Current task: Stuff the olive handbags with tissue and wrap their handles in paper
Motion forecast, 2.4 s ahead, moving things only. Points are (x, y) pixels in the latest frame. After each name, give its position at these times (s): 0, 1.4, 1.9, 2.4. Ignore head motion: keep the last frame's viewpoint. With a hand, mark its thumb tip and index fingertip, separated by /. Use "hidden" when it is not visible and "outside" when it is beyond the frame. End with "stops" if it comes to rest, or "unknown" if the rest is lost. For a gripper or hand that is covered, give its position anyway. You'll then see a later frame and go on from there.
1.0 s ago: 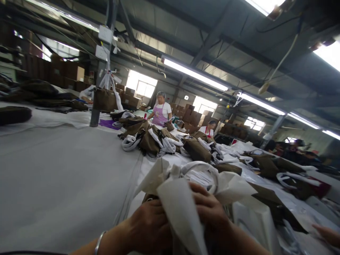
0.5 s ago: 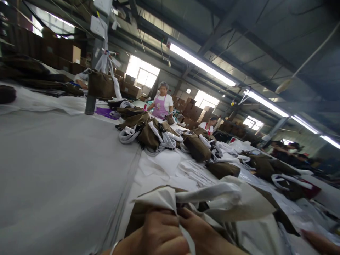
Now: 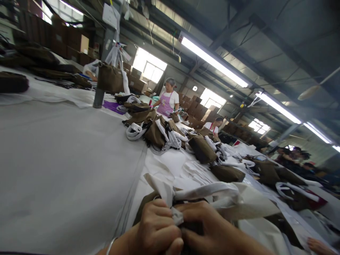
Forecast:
olive handbag with wrapped handles: (170, 223) (154, 242) (182, 249) (224, 237)
white stuffing tissue: (178, 209) hidden hidden outside
left hand: (182, 238)/(174, 247) (188, 201)/(173, 216) (183, 231)/(175, 252) outside

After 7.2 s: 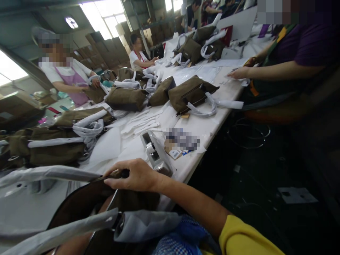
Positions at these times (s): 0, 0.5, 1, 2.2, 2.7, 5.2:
olive handbag with wrapped handles: (101, 223) (90, 222) (112, 216) (117, 218) (107, 232) (71, 212)
right hand: (106, 184)/(105, 177) (92, 198)/(89, 196) (119, 165)/(118, 168) (122, 157)/(128, 160) (116, 159)/(124, 153) (122, 147)/(124, 144)

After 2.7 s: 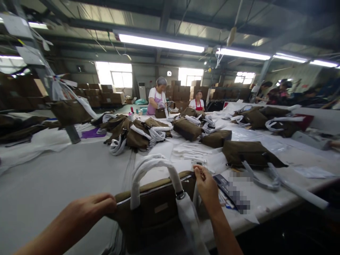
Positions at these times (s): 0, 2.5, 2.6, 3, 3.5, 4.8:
olive handbag with wrapped handles: (154, 216) (143, 181) (143, 181) (143, 181) hidden (139, 184)
white serrated paper strip: hidden hidden hidden (178, 149) (187, 156) (182, 188)
right hand: (197, 168)/(195, 168) (173, 160)/(175, 158) (174, 160)/(176, 160) (177, 149)/(176, 149) (187, 155)/(185, 154) unknown

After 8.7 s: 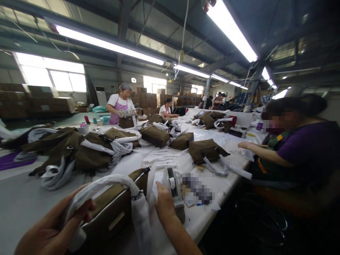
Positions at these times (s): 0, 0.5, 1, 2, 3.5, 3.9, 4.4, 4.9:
olive handbag with wrapped handles: hidden (110, 219) (109, 221) (96, 241) (103, 234) (103, 235) (108, 236) (98, 242)
white serrated paper strip: (156, 184) (154, 183) (151, 181) (115, 227) (126, 219) (112, 221) (105, 203) (113, 233)

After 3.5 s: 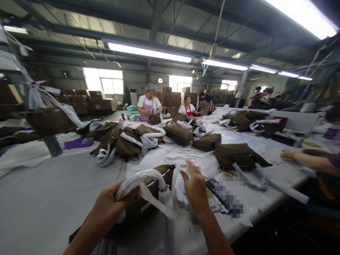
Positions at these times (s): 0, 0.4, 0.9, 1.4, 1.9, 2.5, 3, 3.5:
olive handbag with wrapped handles: (138, 207) (138, 207) (142, 209) (137, 210) (133, 212) (133, 216) (133, 217) (125, 216)
white serrated paper strip: (155, 200) (145, 199) (140, 183) (148, 206) (137, 178) (136, 183) (136, 183) (128, 184)
left hand: (141, 188)/(139, 192) (143, 194)/(142, 192) (131, 180)/(137, 174) (136, 178)/(136, 175) (133, 175)/(134, 170) (129, 190)/(137, 183) (129, 189)/(135, 178) (123, 165)/(117, 151)
right hand: (184, 169)/(184, 164) (154, 195)/(142, 214) (146, 192)/(141, 209) (146, 210)/(141, 196) (138, 184)/(137, 187) (135, 184)/(132, 188) (137, 184)/(133, 183) (141, 190)/(131, 191)

